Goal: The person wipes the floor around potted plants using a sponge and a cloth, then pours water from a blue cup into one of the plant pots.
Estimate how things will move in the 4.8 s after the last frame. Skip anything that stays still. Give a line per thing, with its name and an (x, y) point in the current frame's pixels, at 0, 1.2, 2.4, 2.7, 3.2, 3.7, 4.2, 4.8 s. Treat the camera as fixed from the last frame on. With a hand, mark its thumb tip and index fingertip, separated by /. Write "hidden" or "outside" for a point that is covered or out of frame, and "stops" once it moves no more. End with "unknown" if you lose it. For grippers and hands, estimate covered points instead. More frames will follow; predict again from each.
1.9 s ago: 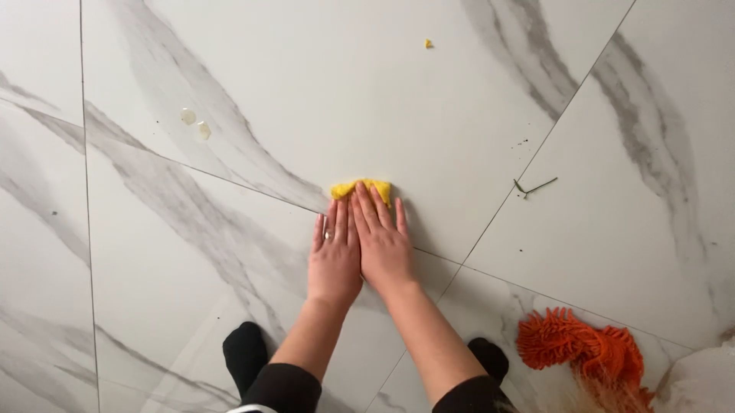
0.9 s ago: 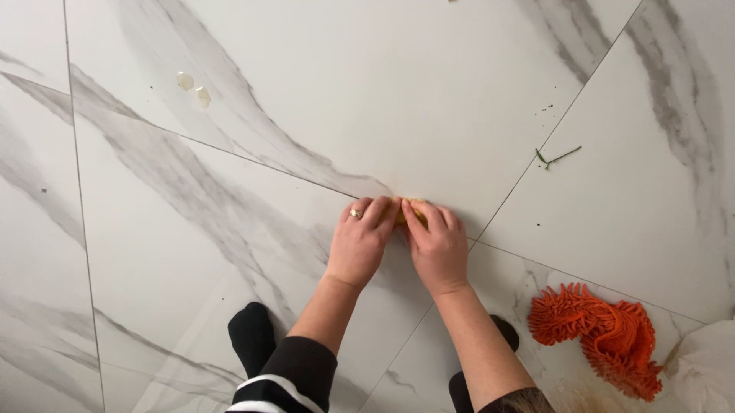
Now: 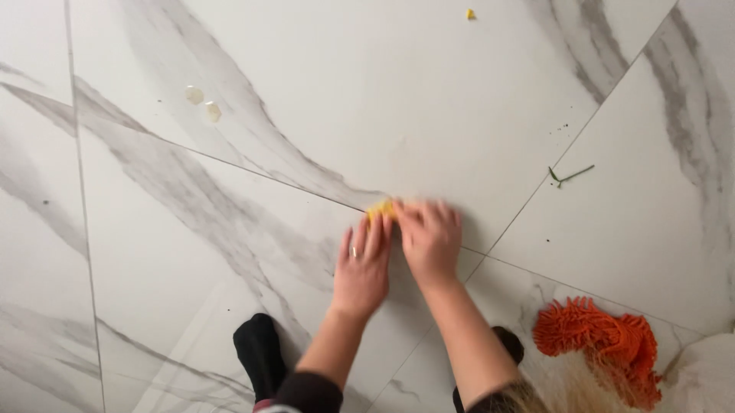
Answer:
yellow sponge: (387, 212) (413, 259) (430, 274) (386, 247) (391, 286) (399, 237) (410, 129) (448, 192)
left hand: (377, 258)/(390, 221) (420, 308)/(418, 266) (421, 319)/(429, 280) (379, 300)/(384, 258) (387, 333)/(391, 294) (386, 286)/(399, 242) (401, 192)/(411, 137) (431, 250)/(446, 203)
right hand: (402, 214)/(392, 205) (427, 256)/(421, 256) (448, 274)/(440, 272) (408, 252)/(392, 244) (409, 286)/(398, 284) (419, 237)/(408, 236) (427, 130)/(431, 134) (467, 196)/(467, 199)

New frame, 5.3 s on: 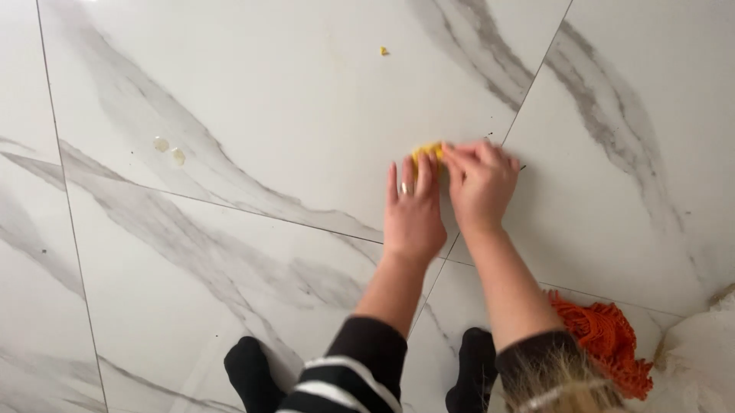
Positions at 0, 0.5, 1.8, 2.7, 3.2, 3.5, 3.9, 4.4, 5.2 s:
yellow sponge: (431, 155) (439, 205) (403, 276) (332, 253) (396, 310) (398, 312) (413, 268) (419, 289) (354, 253)
left hand: (429, 211)/(430, 161) (426, 257)/(436, 212) (391, 319)/(404, 281) (358, 301)/(336, 258) (406, 368)/(391, 319) (401, 367)/(395, 324) (405, 312)/(407, 279) (415, 330)/(414, 300) (354, 300)/(350, 267)
right hand: (444, 155)/(446, 151) (453, 207)/(453, 210) (416, 279)/(413, 278) (339, 250)/(339, 251) (423, 336)/(402, 313) (416, 345)/(398, 321) (422, 302)/(410, 274) (431, 328)/(417, 297) (373, 294)/(352, 264)

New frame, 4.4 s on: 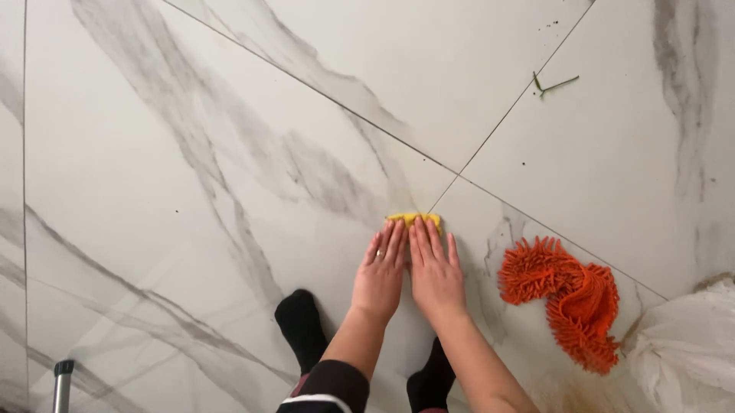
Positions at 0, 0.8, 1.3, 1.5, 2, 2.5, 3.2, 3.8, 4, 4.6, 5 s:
yellow sponge: (415, 223) (356, 165) (355, 171) (392, 222) (424, 223) (407, 226) (373, 120) (378, 73) (416, 148) (457, 139) (485, 144)
left hand: (400, 266)/(407, 233) (343, 216)/(347, 179) (340, 226)/(347, 190) (369, 271)/(382, 235) (398, 264)/(410, 235) (380, 269)/(395, 241) (348, 175)/(359, 141) (366, 133)/(369, 90) (397, 199)/(404, 157) (430, 191)/(444, 154) (449, 191)/(468, 156)
right hand: (418, 267)/(412, 228) (365, 213)/(351, 176) (363, 220)/(350, 180) (385, 260)/(384, 222) (410, 266)/(418, 229) (394, 270)/(401, 234) (358, 178)/(366, 130) (372, 136)/(374, 83) (400, 207)/(412, 157) (435, 199)/(453, 146) (454, 202)/(479, 153)

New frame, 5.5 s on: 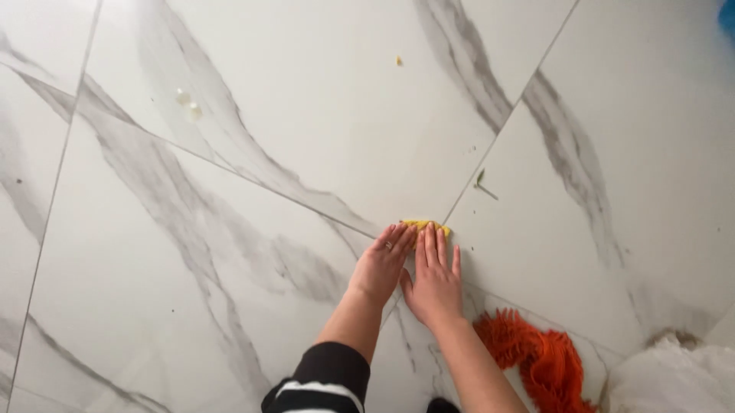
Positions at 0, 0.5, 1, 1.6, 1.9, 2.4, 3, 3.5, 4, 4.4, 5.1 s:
yellow sponge: (426, 228) (387, 213) (368, 167) (366, 301) (377, 317) outside (22, 182) (205, 199) (181, 86) (359, 213) (296, 214)
left hand: (402, 268)/(411, 239) (372, 259)/(377, 228) (360, 213)/(363, 184) (366, 359)/(371, 325) (360, 409)/(342, 368) outside (12, 301)/(17, 292) (57, 314)/(65, 308) (71, 267)/(80, 263) (107, 292)/(113, 287) (168, 289)/(168, 286)
right hand: (403, 276)/(420, 236) (374, 265)/(382, 221) (378, 217)/(365, 174) (380, 308)/(369, 299) (393, 331)/(394, 320) outside/(305, 392) (58, 189)/(15, 172) (215, 216)/(192, 206) (194, 100)/(169, 94) (370, 233)/(347, 215) (314, 226)/(283, 217)

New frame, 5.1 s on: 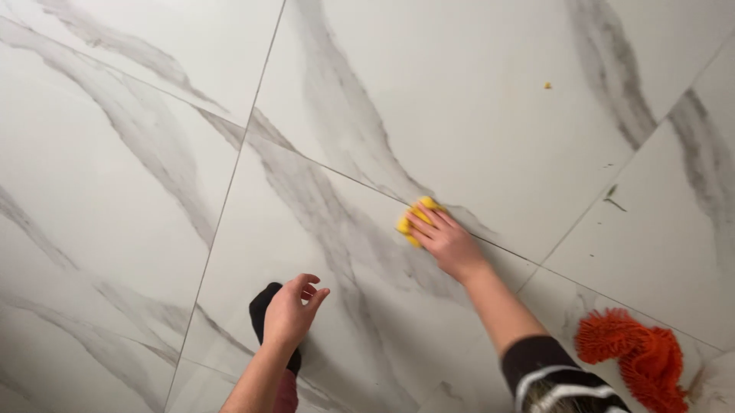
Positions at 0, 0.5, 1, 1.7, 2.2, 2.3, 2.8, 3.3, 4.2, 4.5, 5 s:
yellow sponge: (418, 220) (338, 296) (436, 261) (603, 139) (541, 272) (567, 290) outside outside (651, 253) outside outside
left hand: (326, 290)/(319, 285) (278, 287)/(267, 284) (283, 297)/(276, 295) (440, 280)/(430, 274) (516, 344)/(500, 333) (548, 356)/(530, 341) outside/(713, 388) outside (611, 277)/(674, 255) (641, 213)/(703, 169) (449, 173)/(460, 85)
right hand: (434, 231)/(407, 223) (339, 314)/(332, 315) (436, 278)/(427, 270) (620, 163)/(602, 137) (560, 291)/(540, 268) (585, 310)/(576, 281) outside outside (657, 271)/(642, 251) outside (723, 27)/outside

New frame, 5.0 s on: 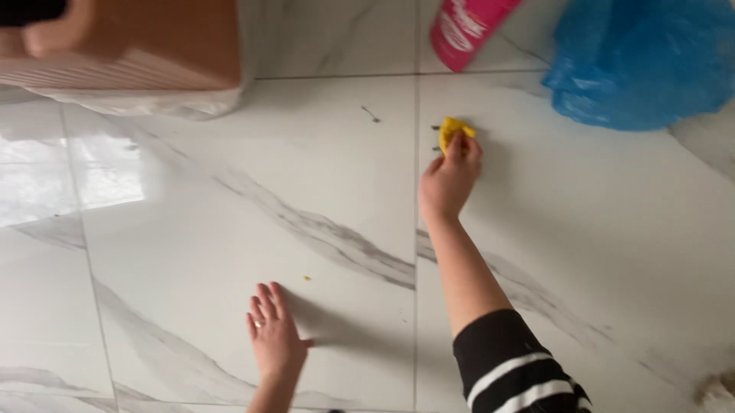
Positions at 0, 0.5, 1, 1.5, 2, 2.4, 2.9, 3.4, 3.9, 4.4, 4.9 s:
yellow sponge: (455, 135) (310, 114) (309, 290) (411, 380) (411, 369) (377, 170) (210, 126) (85, 212) (243, 282) (426, 377) (560, 314)
left hand: (311, 345)/(270, 285) (308, 341)/(272, 285) (312, 350)/(279, 286) outside/(303, 359) (335, 404)/(291, 348) (293, 390)/(255, 346) (270, 374)/(253, 346) (259, 369)/(246, 348) (280, 375)/(250, 344) (274, 388)/(258, 349) outside/(372, 374)
right hand: (444, 158)/(458, 133) (333, 129)/(311, 109) (322, 294)/(306, 294) (430, 377)/(412, 383) (433, 370)/(414, 372) (395, 185)/(383, 167) (226, 144)/(212, 119) (100, 207)/(82, 211) (259, 270)/(240, 286) (444, 374)/(430, 386) (582, 335)/(569, 316)

